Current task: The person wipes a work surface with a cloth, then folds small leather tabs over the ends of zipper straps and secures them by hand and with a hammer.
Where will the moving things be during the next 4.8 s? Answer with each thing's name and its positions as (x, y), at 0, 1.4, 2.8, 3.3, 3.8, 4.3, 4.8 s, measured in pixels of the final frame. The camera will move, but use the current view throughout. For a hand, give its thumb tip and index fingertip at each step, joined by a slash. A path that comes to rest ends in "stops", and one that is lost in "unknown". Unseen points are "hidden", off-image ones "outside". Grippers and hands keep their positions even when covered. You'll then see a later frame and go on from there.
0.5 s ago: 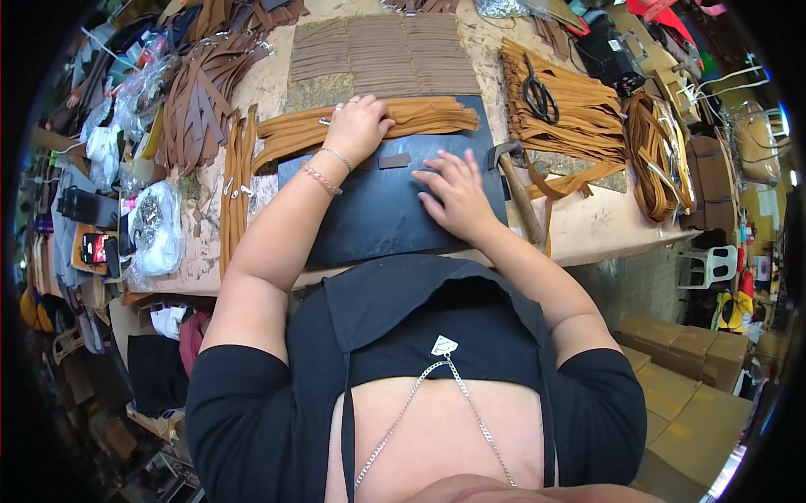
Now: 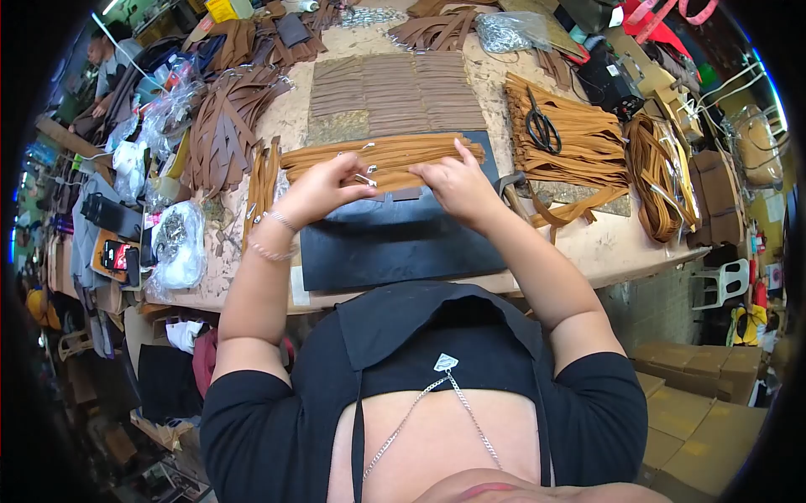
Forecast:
tan zipper strap: (371, 184) (344, 248) (353, 249) stops
small brown leather tab: hidden (423, 203) (442, 242) (441, 242) (445, 232) (441, 233) (437, 234)
left hand: (372, 192)/(359, 179) (417, 203)/(419, 201) (418, 259)/(431, 244) (418, 259)/(432, 244) (415, 255)/(430, 239) stops
right hand: (431, 183)/(411, 166) (426, 203)/(428, 204) (443, 239)/(453, 236) (441, 240)/(452, 237) (449, 231)/(449, 221) (443, 230)/(445, 229) (439, 232)/(445, 226)

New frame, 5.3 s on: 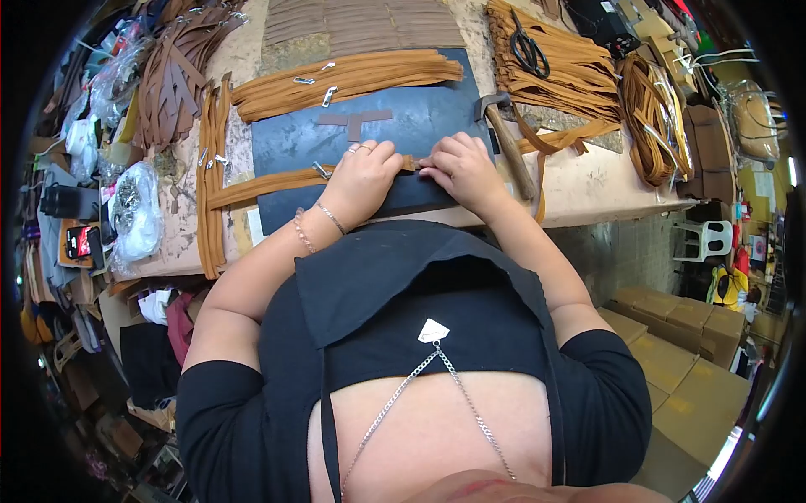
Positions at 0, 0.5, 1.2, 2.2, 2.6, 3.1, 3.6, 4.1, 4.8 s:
right hand: (428, 170)/(432, 162) (415, 165)/(421, 162) (415, 166)/(419, 159) (421, 177)/(414, 166) (424, 178)/(412, 164) (425, 165)/(428, 154) (416, 162)/(411, 153) (414, 164)/(412, 161) (415, 166)/(416, 160)

